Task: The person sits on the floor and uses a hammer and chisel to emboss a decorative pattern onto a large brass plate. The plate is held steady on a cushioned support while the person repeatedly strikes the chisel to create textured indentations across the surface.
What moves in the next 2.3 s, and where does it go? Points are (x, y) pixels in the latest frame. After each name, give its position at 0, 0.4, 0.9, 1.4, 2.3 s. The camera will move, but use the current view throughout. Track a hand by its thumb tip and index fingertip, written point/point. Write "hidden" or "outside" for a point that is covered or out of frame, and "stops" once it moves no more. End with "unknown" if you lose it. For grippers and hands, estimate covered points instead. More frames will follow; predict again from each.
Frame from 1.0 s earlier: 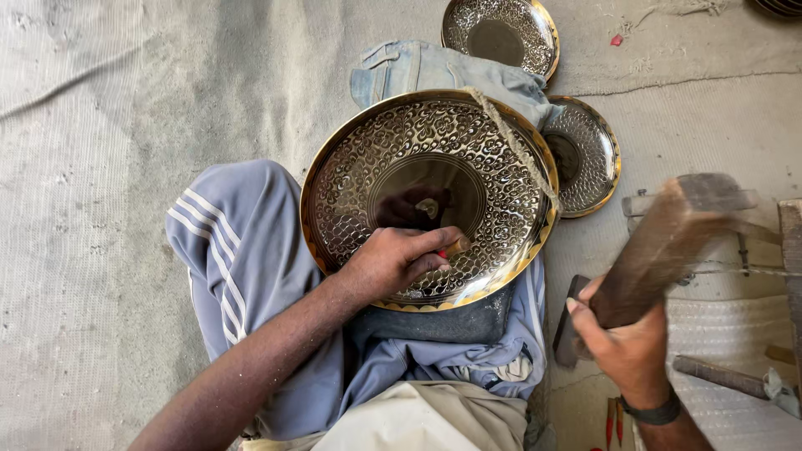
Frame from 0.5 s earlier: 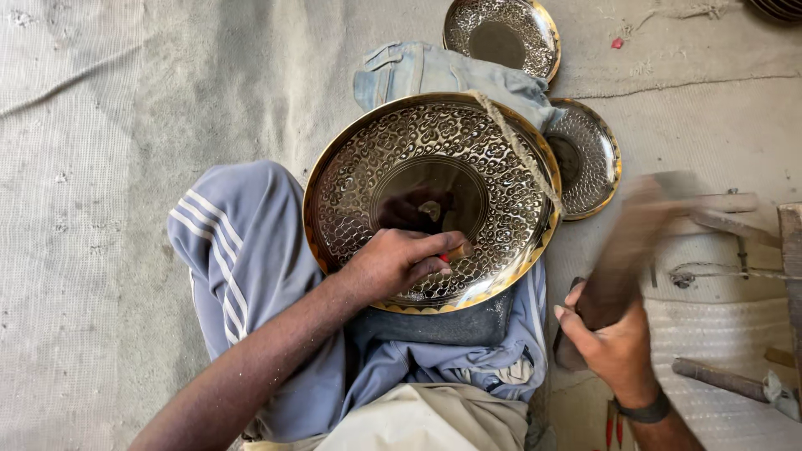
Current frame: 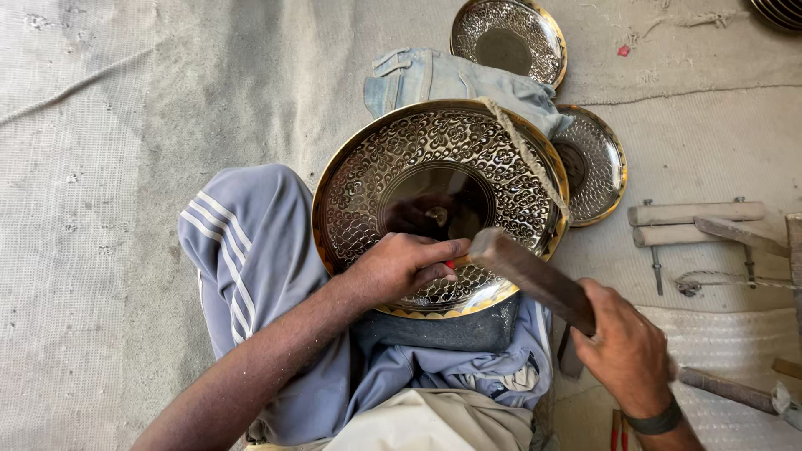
wooden block mallet: (541, 281) (544, 289) (625, 274) (537, 278) (624, 274)
right hand: (571, 331)/(579, 287) (577, 340)/(589, 292) (567, 315)/(591, 288) (565, 330)/(580, 286) (562, 318)/(584, 295)

